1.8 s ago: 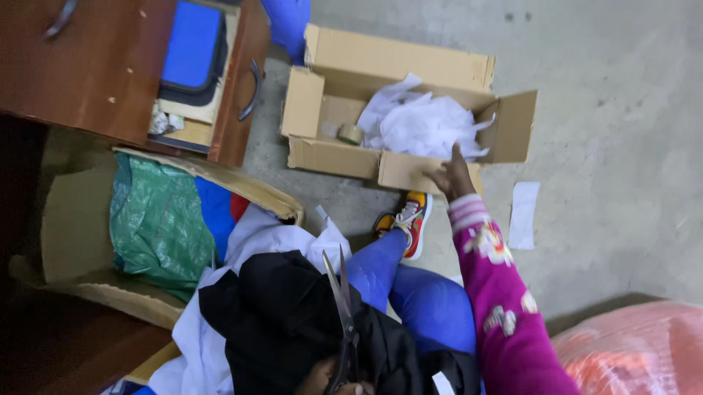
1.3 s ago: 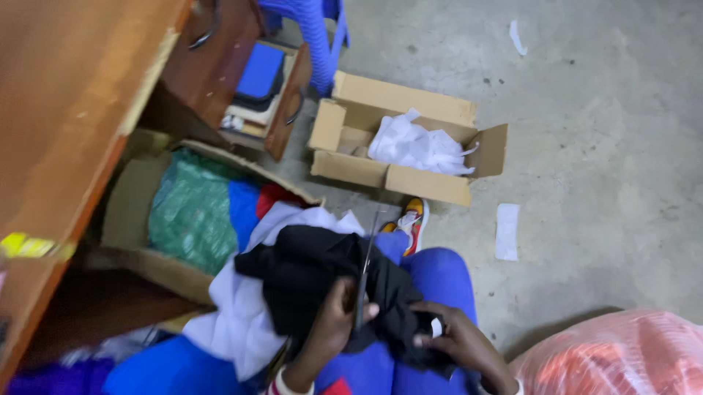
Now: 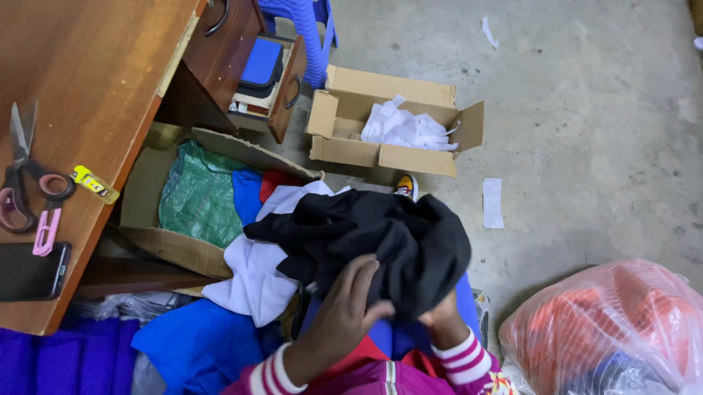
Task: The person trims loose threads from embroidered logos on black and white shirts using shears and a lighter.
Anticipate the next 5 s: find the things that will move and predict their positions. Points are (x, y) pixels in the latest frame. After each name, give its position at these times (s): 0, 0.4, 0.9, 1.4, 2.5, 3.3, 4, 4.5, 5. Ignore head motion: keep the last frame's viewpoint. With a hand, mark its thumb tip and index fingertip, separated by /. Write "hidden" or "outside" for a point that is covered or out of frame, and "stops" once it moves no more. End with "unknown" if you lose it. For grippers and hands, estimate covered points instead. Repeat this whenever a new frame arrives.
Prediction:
black shirt with embroidered logo: (379, 244) (354, 258) (346, 244) (324, 248) (279, 184) (390, 230) (374, 228) (395, 222) (401, 229)
left hand: (389, 316)/(378, 270) (295, 259)/(299, 251) (312, 292)/(326, 279) (231, 271)/(234, 266) (80, 189)/(77, 176) (433, 240)/(440, 240) (388, 277)/(388, 240) (318, 234)/(327, 223) (303, 251)/(301, 242)
right hand: (411, 301)/(419, 251) (437, 257)/(393, 280) (422, 267)/(406, 265) (410, 279)/(403, 258) (429, 172)/(408, 144) (514, 287)/(494, 270) (445, 295)/(442, 296) (497, 285)/(512, 307) (495, 266)/(500, 288)

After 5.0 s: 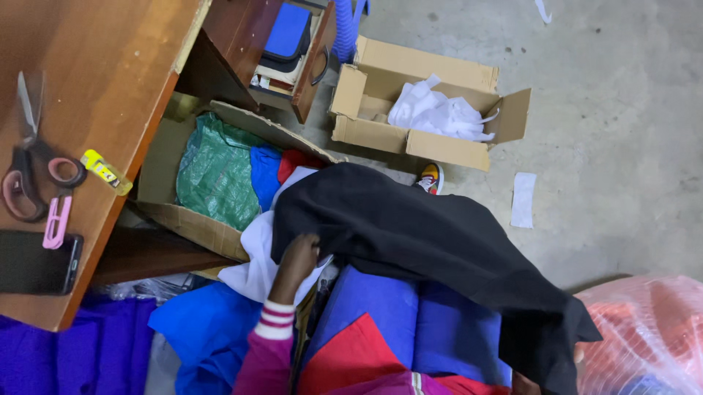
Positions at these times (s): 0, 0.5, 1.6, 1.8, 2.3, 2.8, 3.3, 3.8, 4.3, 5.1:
black shirt with embroidered logo: (428, 236) (422, 237) (426, 235) (430, 227) (408, 249) (393, 272) (362, 236) (373, 234) (388, 236) (394, 270)
left hand: (322, 250)/(320, 240) (278, 242)/(290, 233) (332, 220)/(338, 212) (285, 186)/(275, 170) (229, 272)/(237, 246) (149, 304)/(156, 280) (233, 216)/(228, 212) (239, 239)/(242, 238) (213, 213)/(214, 214) (375, 246)/(372, 242)
right hand: (554, 324)/(556, 349) (575, 338)/(566, 363) (568, 347)/(546, 379) (571, 351)/(563, 377) (569, 364)/outside (521, 387)/(542, 383) (521, 260)/(500, 250) (508, 307)/(515, 289) (603, 283)/(593, 289) (535, 319)/(529, 326)

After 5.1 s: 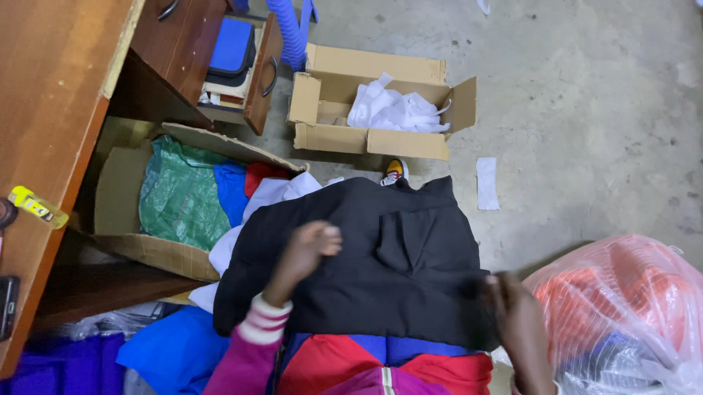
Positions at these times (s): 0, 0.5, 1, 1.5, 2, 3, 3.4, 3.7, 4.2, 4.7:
black shirt with embroidered logo: (357, 263) (366, 248) (361, 251) (361, 257) (352, 257) (354, 279) (360, 274) (350, 279) (354, 270) (350, 282)
yellow lighter: (37, 207) (37, 207) (37, 207) (37, 207) (37, 207) (37, 207) (37, 207) (37, 207) (37, 207) (29, 195)
left hand: (336, 243)/(333, 240) (418, 313)/(444, 317) (368, 273)/(382, 272) (324, 192)/(322, 198) (287, 209)/(286, 203) (260, 272)/(277, 255) (385, 302)/(417, 291) (394, 310)/(418, 290) (140, 243)/(126, 228) (38, 219)/outside
right hand: (492, 286)/(489, 294) (499, 261)/(455, 256) (484, 280)/(484, 286) (404, 194)/(415, 192) (422, 159)/(424, 156) (490, 330)/(457, 308) (499, 289)/(472, 282) (400, 238)/(416, 230) (414, 251)/(422, 249) (407, 257)/(416, 251)

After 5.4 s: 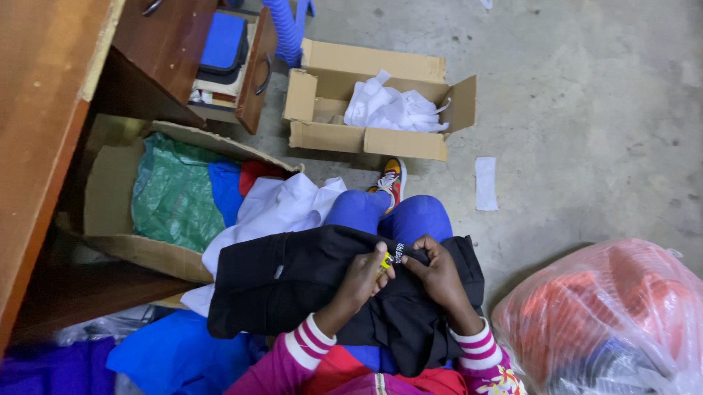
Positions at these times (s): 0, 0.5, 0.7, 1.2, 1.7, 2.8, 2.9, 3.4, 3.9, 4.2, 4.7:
black shirt with embroidered logo: (346, 287) (346, 288) (347, 288) (345, 290) (345, 289) (345, 290) (344, 290) (343, 290) (347, 287) (351, 289) (361, 282)
yellow lighter: (387, 261) (383, 259) (379, 261) (377, 261) (384, 259) (384, 261) (385, 262) (386, 270) (354, 256) (335, 248) (318, 221)
left hand: (383, 251)/(393, 281) (381, 250)/(391, 279) (377, 251)/(386, 279) (376, 245)/(387, 277) (380, 248)/(390, 280) (381, 250)/(390, 284) (382, 251)/(390, 285) (382, 261)/(386, 295) (365, 244)/(372, 261) (340, 258)/(339, 248) (330, 226)/(324, 225)
right hand: (404, 264)/(413, 257) (402, 268)/(410, 263) (402, 268)/(412, 261) (403, 267)/(412, 263) (403, 265)/(413, 262) (410, 261)/(413, 274) (405, 266)/(412, 278) (403, 295)/(404, 298) (438, 229)/(445, 227) (484, 213)/(451, 227) (474, 230)/(469, 238)

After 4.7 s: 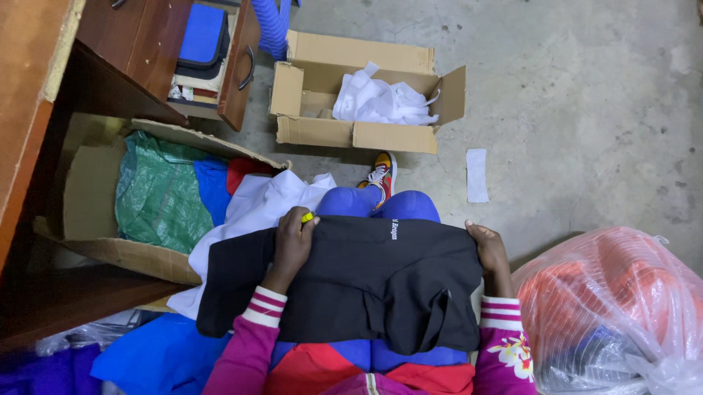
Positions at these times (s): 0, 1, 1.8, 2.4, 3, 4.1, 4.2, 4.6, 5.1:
black shirt with embroidered logo: (351, 280) (345, 278) (344, 279) (338, 279) (342, 284) (338, 276) (338, 276) (335, 274) (342, 275)
yellow lighter: (306, 218) (403, 315) (359, 210) (372, 254) (358, 247) outside stops
left hand: (319, 223)/(313, 223) (410, 324)/(406, 321) (385, 232)/(367, 225) (385, 278)/(372, 261) (366, 265)/(356, 249) (267, 331)/(275, 332) (269, 328)/(277, 328) (245, 275)/(239, 257) (267, 271)/(250, 249)
right hand: (465, 225)/(461, 233) (484, 305)/(468, 292) (456, 237)/(466, 223) (455, 268)/(465, 258) (390, 268)/(403, 234) (308, 319)/(308, 277) stops

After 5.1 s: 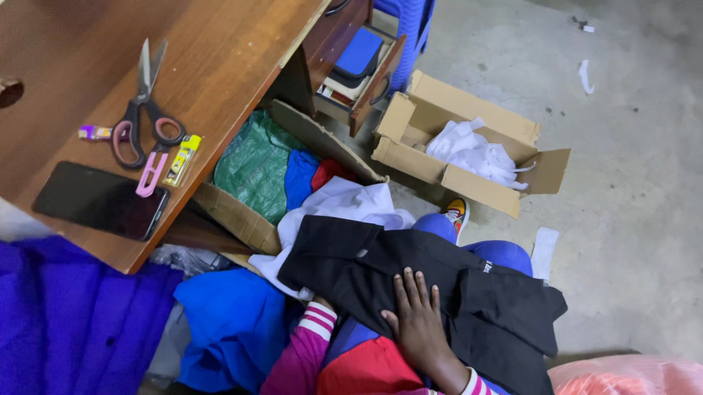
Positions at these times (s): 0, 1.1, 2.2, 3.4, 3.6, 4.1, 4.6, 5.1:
black shirt with embroidered logo: (428, 294) (453, 301) (454, 308) (474, 299) (467, 296) (467, 295) (489, 276) (429, 276)
left hand: (356, 265)/(348, 240) (426, 320)/(447, 304) (367, 271)/(373, 270) (510, 293)/(493, 257) (512, 306)/(505, 278) outside/(520, 338) (481, 289)/(475, 259) (379, 241)/(388, 235)
right hand: (384, 319)/(397, 284) (439, 297)/(445, 276) (403, 310)/(420, 277) (421, 354)/(412, 333) (451, 366)/(437, 355) (521, 363)/(520, 362) (565, 330)/(573, 316) (512, 305)/(471, 264)

